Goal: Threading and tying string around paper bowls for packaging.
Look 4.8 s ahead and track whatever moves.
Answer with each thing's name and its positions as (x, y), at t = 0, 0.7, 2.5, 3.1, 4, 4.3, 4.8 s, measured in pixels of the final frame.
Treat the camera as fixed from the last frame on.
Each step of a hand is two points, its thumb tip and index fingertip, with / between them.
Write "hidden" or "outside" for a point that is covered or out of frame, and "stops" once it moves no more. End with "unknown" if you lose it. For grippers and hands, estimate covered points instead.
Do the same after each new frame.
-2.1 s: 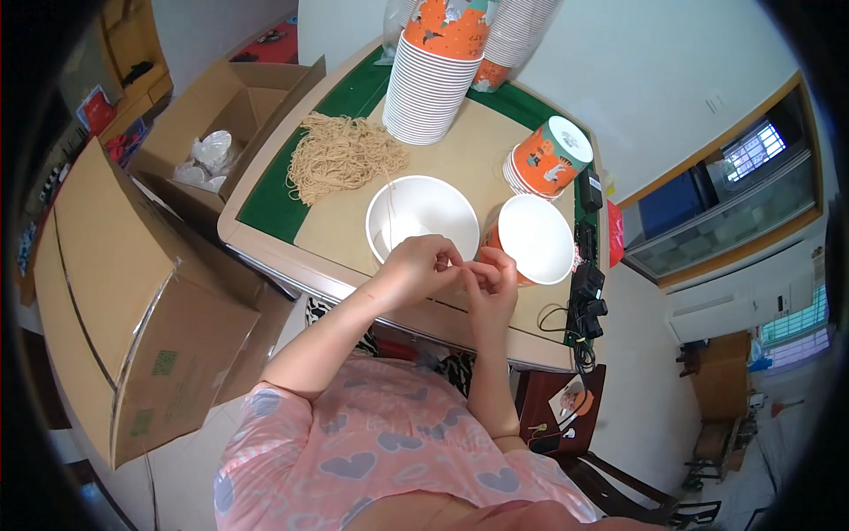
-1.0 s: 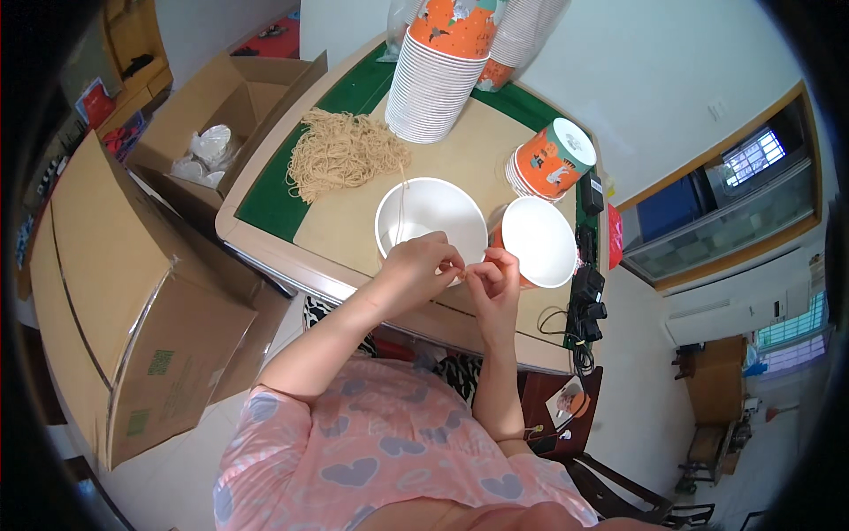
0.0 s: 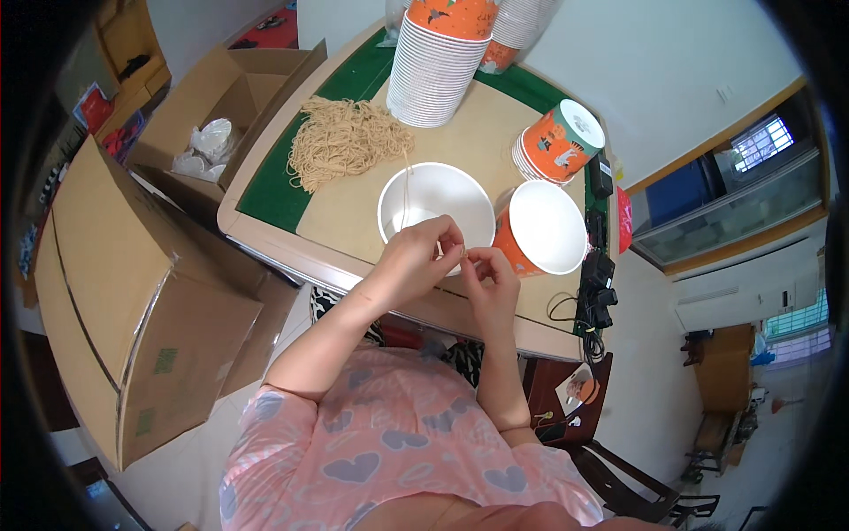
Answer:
orange paper bowl with white interior: (435, 208) (435, 208) (435, 208) (435, 208) (447, 232) (434, 236) (456, 236)
piece of tan string: (405, 198) (403, 202) (400, 203) (413, 193) (461, 180) (475, 186) (470, 180)
left hand: (458, 251)/(454, 245) (460, 265)/(462, 245) (454, 265)/(451, 262) (492, 238)/(502, 223) (411, 161)/(416, 154) (425, 169)/(422, 166) (414, 206)/(404, 164)
right hand: (464, 261)/(469, 256) (462, 270)/(466, 264) (470, 272)/(475, 266) (485, 266)/(490, 255) (517, 209)/(516, 208) (494, 204)/(495, 188) (477, 184)/(474, 160)

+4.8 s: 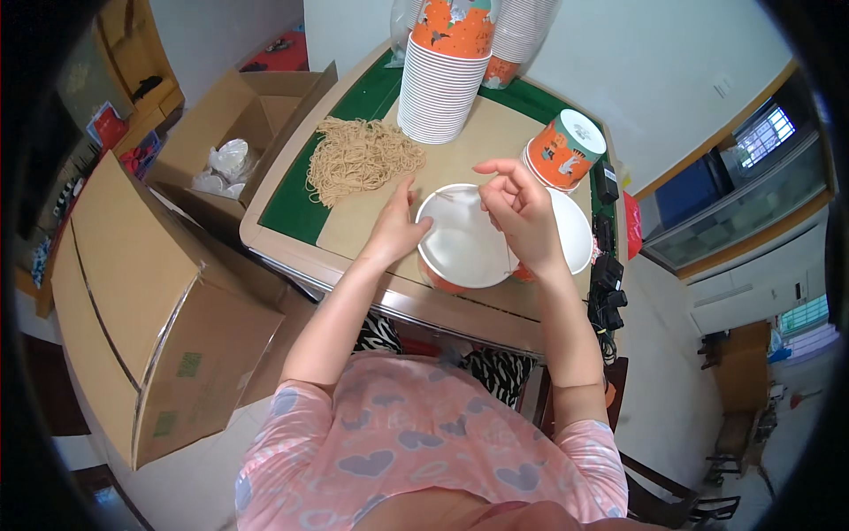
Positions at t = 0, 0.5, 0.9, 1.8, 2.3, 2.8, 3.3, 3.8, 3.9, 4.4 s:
orange paper bowl with white interior: (464, 239) (448, 240) (459, 252) (461, 270) (459, 269) (461, 245) (469, 180) (603, 110) (614, 109) (590, 112)
piece of tan string: (475, 189) (465, 186) (471, 181) (467, 201) (465, 196) (443, 167) (483, 115) hidden hidden hidden
left hand: (427, 218)/(416, 178) (411, 204)/(406, 207) (424, 207)/(425, 201) (429, 222)/(456, 210) (424, 218)/(456, 199) (420, 196)/(422, 174) (457, 270)/(469, 255) (433, 283)/(434, 278) (429, 288)/(429, 284) (433, 288)/(433, 285)
right hand: (481, 192)/(477, 171) (509, 179)/(509, 168) (506, 188)/(507, 185) (486, 209)/(480, 216) (491, 212)/(483, 222) (500, 196)/(488, 199) (520, 169)/(508, 166) (637, 89)/(648, 87) (632, 86)/(643, 79) (596, 127)/(591, 103)

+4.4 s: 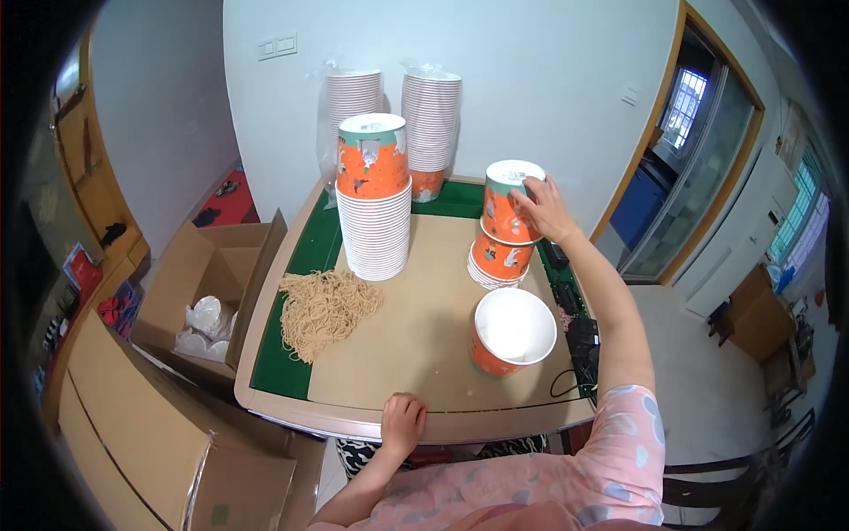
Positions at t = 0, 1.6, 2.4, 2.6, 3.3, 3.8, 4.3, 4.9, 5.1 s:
orange paper bowl with white interior: (512, 202) (504, 245) stops
orange paper bowl with white interior: (512, 331) (466, 351) (467, 351) (467, 351) (467, 351) (467, 351) (467, 351) (463, 346) (461, 347)
piece of tan string: hidden hidden (326, 290) (321, 267) (411, 406) (401, 400) (433, 391) (490, 379) (487, 379)
left hand: (423, 412)/(422, 409) (339, 334)/(337, 331) (328, 270)/(322, 267) (299, 149)/(300, 149) (425, 441)/(422, 437) (433, 429)/(427, 434) (486, 408)/(480, 409) (478, 375)/(486, 368) (477, 376)/(483, 370)
right hand: (523, 211)/(511, 191) (498, 376)/(500, 364) (508, 380)/(514, 359) (506, 377)/(511, 361) (449, 427)/(439, 418) (441, 439)/(445, 436) (491, 413)/(497, 411) (496, 386)/(501, 386) (494, 385)/(500, 384)

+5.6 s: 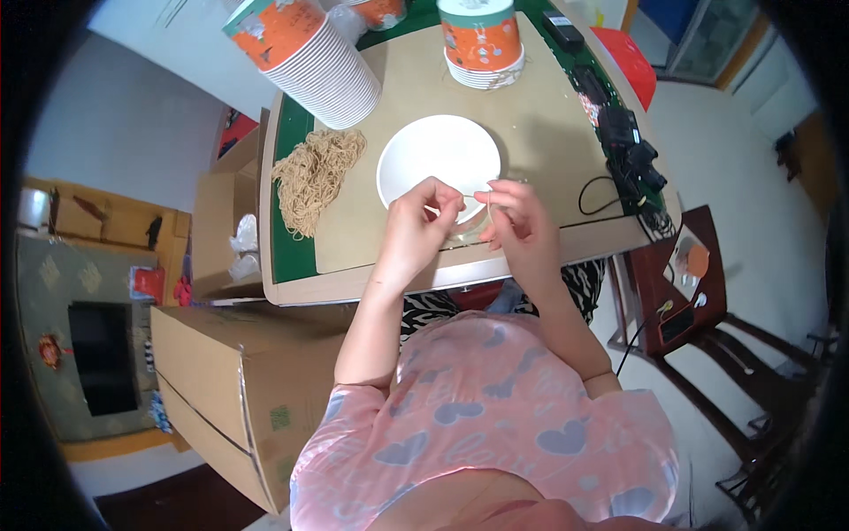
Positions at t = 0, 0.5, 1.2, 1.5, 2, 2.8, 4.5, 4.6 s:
piece of tan string: (470, 198) (472, 190) (489, 179) (499, 183) (489, 186) (407, 235) (410, 250) (409, 250)
left hand: (454, 201)/(455, 200) (471, 193)/(469, 178) (478, 164)/(486, 167) (488, 175)/(489, 192) (496, 166)/(487, 185) (503, 207)/(497, 207) (488, 215)/(485, 213) (488, 215)/(486, 213)
right hand: (494, 211)/(492, 185) (481, 195)/(472, 164) (496, 178)/(494, 169) (503, 184)/(503, 179) (496, 195)/(494, 190) (516, 196)/(517, 192) (508, 210)/(527, 179) (508, 210)/(527, 179)

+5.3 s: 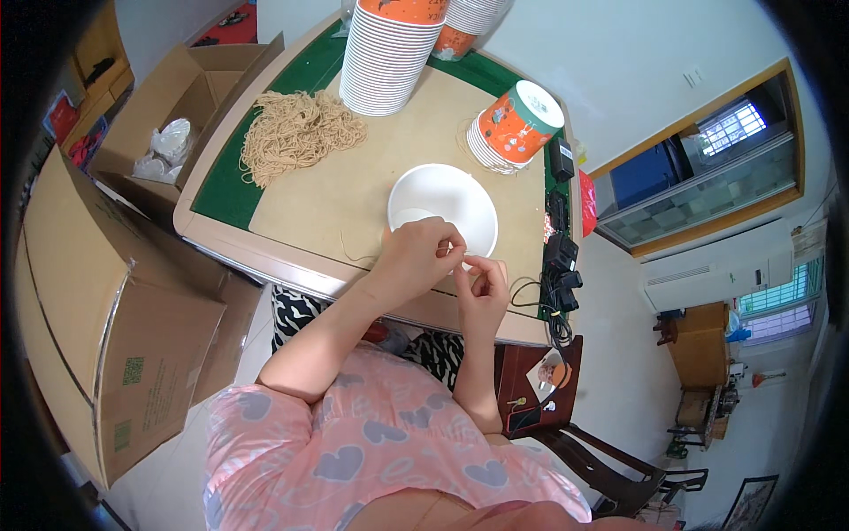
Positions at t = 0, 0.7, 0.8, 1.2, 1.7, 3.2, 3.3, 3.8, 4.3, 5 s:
piece of tan string: (361, 258) (357, 265) (357, 266) (357, 267) (358, 265) (451, 257) (454, 260) (453, 257) (461, 264) (448, 218)
left hand: (459, 251)/(453, 248) (461, 245)/(456, 244) (461, 246)/(457, 245) (454, 249)/(452, 247) (453, 245)/(451, 244) (443, 259)/(442, 253) (445, 262)/(443, 256) (453, 259)/(449, 255) (464, 247)/(460, 243) (379, 232)/(376, 228)
right hand: (459, 267)/(467, 261) (460, 255)/(462, 253) (459, 257)/(462, 252) (456, 257)/(462, 251) (457, 258)/(462, 256) (462, 265)/(467, 262) (459, 266)/(465, 260) (464, 265)/(469, 261) (458, 274)/(464, 275) (516, 216)/(517, 215)

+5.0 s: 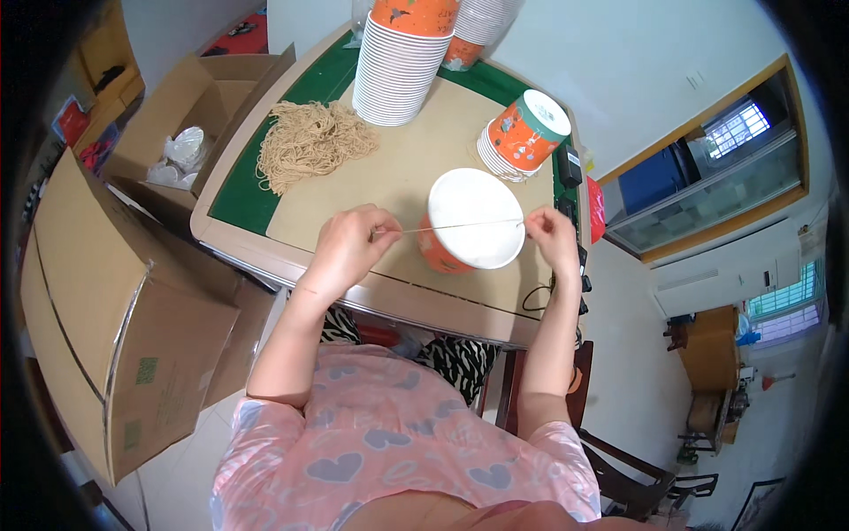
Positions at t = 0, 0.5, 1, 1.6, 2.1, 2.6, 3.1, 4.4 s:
orange paper bowl with white interior: (471, 222) (445, 207) (442, 208) (442, 208) (442, 208) (423, 186) (427, 182) (414, 187)
piece of tan string: (462, 224) (421, 200) (425, 214) (419, 215) (428, 221) (419, 229) (421, 216) (388, 244)
left hand: (397, 237)/(393, 233) (406, 271)/(405, 264) (380, 262)/(383, 263) (369, 268)/(369, 270) (405, 255)/(414, 242) (427, 249)/(424, 228) (427, 242)/(419, 209) (383, 298)/(390, 293)
right hand: (527, 222)/(528, 221) (471, 159)/(472, 153) (413, 280)/(417, 258) (436, 281)/(428, 273) (434, 267)/(439, 257) (430, 241)/(436, 232) (441, 239)/(444, 236) (408, 274)/(399, 274)

